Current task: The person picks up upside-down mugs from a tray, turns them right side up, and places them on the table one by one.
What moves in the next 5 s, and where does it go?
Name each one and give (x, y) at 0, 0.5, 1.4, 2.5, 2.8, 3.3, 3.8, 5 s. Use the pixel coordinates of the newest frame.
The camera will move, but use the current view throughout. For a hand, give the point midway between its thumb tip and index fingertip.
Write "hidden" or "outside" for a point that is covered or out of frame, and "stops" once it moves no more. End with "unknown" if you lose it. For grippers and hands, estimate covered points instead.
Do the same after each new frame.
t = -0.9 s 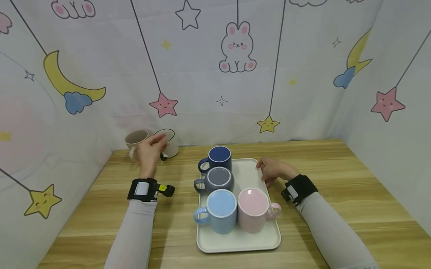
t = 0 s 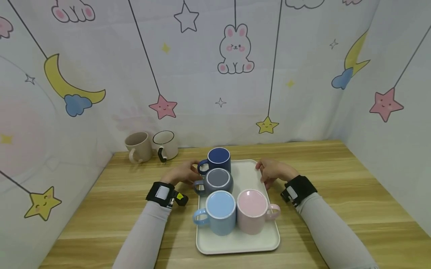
pink mug: (253, 211) (253, 211) (253, 211) (253, 205) (255, 206) (253, 190) (247, 177) (241, 150)
right hand: (254, 175) (255, 168) (262, 206) (259, 198) (260, 196) (259, 181) (254, 172) (250, 151)

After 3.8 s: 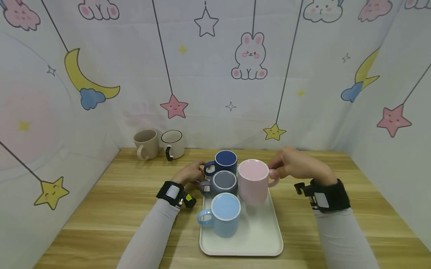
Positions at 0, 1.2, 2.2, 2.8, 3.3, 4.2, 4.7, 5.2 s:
pink mug: (254, 182) (248, 154) (243, 131) (238, 131) (235, 131) (229, 133) (232, 133) (233, 132)
left hand: (205, 172) (206, 173) (206, 174) (199, 153) (214, 147) (223, 152) (222, 149) (219, 145)
right hand: (263, 176) (259, 156) (249, 141) (244, 142) (239, 143) (233, 147) (233, 149) (230, 153)

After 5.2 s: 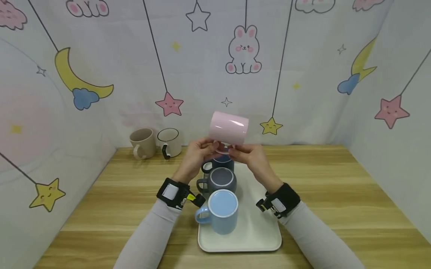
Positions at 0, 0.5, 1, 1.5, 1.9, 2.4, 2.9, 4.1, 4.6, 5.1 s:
pink mug: (229, 129) (221, 124) (206, 118) (200, 120) (197, 127) (196, 136) (199, 141) stops
left hand: (215, 141) (207, 137) (195, 132) (191, 133) (190, 140) (191, 146) stops
right hand: (226, 150) (253, 165) (255, 176) stops

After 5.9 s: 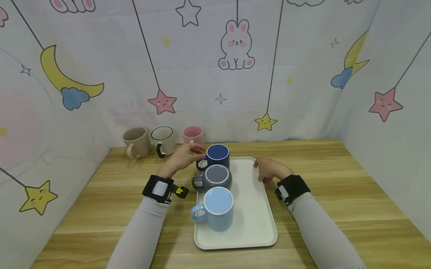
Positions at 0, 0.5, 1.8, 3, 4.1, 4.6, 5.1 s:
navy blue mug: (218, 157) (218, 157) (218, 154) (215, 129) (211, 122) (218, 125) (222, 126)
left hand: (202, 153) (203, 158) (203, 155) (197, 137) (201, 134) (206, 137) (210, 138)
right hand: (252, 173) (252, 173) (252, 173) (252, 173) (252, 172) (241, 152) (222, 149)

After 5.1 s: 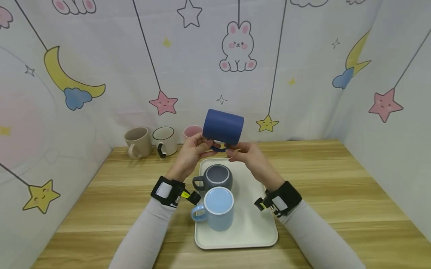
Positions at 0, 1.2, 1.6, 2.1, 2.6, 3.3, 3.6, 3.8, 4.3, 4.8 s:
navy blue mug: (223, 127) (222, 129) (222, 128) (227, 127) (231, 126) (226, 132) (228, 135) (226, 136) (223, 138) (222, 138)
left hand: (211, 139) (208, 150) (198, 160) (199, 167) stops
right hand: (223, 150) (227, 144) (229, 144) (233, 143) (232, 143) (228, 143) (229, 144) (228, 145) (223, 146) (219, 145)

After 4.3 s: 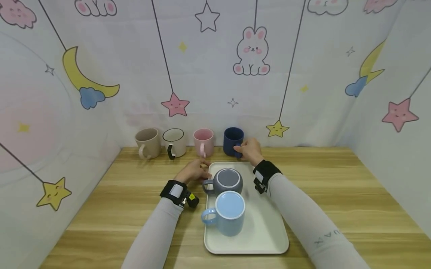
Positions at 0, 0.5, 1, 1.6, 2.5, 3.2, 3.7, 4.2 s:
right hand: (232, 149) (229, 149) (230, 148) (244, 147) (258, 150) (260, 163) (262, 171) (262, 171)

